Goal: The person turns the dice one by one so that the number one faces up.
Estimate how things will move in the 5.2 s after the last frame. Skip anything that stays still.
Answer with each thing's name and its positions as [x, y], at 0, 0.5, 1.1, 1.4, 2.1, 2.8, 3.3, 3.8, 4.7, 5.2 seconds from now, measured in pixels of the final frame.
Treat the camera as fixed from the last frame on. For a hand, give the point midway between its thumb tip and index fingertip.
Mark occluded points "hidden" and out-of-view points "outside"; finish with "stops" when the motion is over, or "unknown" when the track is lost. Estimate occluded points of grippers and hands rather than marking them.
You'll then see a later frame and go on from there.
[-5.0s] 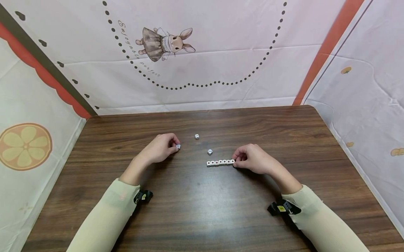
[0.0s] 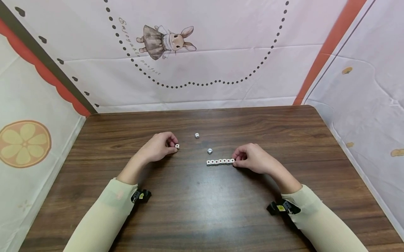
small white die: [177, 146] [177, 146] [184, 150] [189, 153] [201, 162] [205, 163] stops
left hand: [173, 148] [174, 148] [180, 152] [185, 156] [198, 163] [202, 165] [202, 164] [202, 164] [193, 152] [192, 137]

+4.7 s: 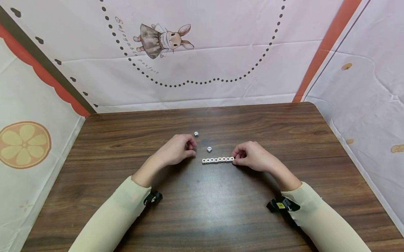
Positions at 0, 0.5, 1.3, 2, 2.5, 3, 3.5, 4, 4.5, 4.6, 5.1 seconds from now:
small white die: [196, 134] [196, 134] [195, 136] [187, 138] [184, 140] [184, 140] [184, 138] [182, 139] stops
left hand: [193, 151] [191, 136] [195, 138] [185, 138] [181, 140] [183, 141] [182, 139] [179, 139] stops

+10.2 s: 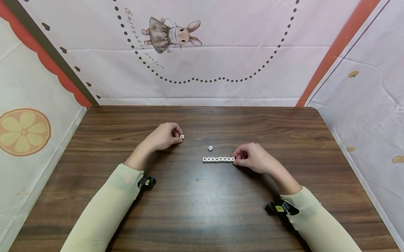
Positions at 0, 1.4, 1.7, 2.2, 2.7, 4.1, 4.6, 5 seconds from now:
small white die: [182, 137] [190, 150] [194, 155] [199, 159] stops
left hand: [179, 138] [187, 152] [190, 156] [195, 160] [197, 161] [201, 146] [209, 148] [210, 150]

